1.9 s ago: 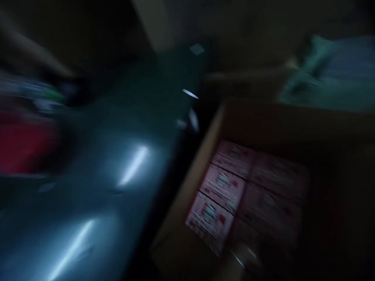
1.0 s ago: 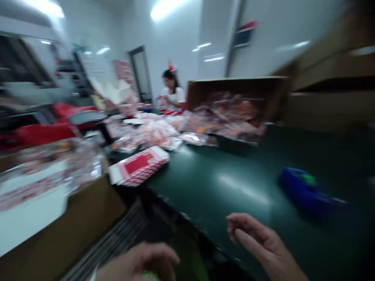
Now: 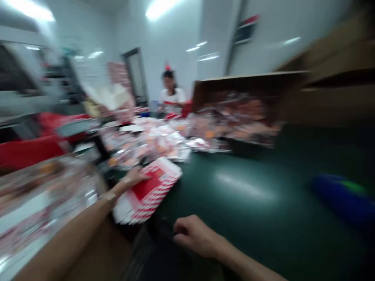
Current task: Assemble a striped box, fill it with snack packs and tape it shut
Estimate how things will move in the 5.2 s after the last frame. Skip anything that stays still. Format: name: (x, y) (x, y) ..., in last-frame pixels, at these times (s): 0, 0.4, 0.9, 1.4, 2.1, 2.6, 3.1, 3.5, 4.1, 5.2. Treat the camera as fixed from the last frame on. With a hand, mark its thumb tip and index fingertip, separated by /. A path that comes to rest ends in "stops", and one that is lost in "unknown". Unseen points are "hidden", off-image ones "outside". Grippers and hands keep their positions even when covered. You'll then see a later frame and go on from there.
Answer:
red and white striped box: (180, 203) (220, 230) outside (260, 232) (288, 268) (295, 265) (285, 251) (293, 270) outside outside
right hand: (176, 238)/(173, 238) (187, 179)/(191, 170) (309, 269)/(303, 267) (260, 221)/(240, 202) (278, 220)/(267, 220) (282, 219)/(264, 206) (293, 217)/(288, 204) (347, 270)/(305, 232) (340, 276)/(309, 253) (316, 253)/(316, 264)

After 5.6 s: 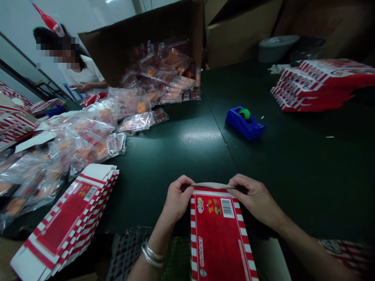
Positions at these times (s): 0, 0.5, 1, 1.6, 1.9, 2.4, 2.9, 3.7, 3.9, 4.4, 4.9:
red and white striped box: (220, 238) (219, 236) (222, 242) (224, 247) (224, 251) (223, 259) (223, 229) (222, 235) (221, 233) (222, 236) (231, 240)
piece of clear tape: hidden hidden hidden hidden hidden hidden hidden hidden hidden (279, 153) (307, 198)
left hand: (195, 188)/(193, 188) (193, 188)/(193, 189) (202, 188)/(200, 192) (204, 192)/(207, 190) (199, 200)/(198, 191) (197, 200)/(200, 201) (196, 201)/(198, 200) (194, 200)/(195, 196) (195, 199)/(195, 195) (195, 198)/(195, 197) (196, 210)/(202, 207)
right hand: (229, 189)/(231, 192) (218, 200)/(213, 191) (219, 192)/(216, 196) (224, 194)/(226, 202) (232, 202)/(236, 209) (238, 208)/(230, 202) (256, 133)/(270, 115) (271, 132)/(274, 138) (281, 134)/(279, 137) (278, 148)/(274, 153) (317, 212)/(310, 216)

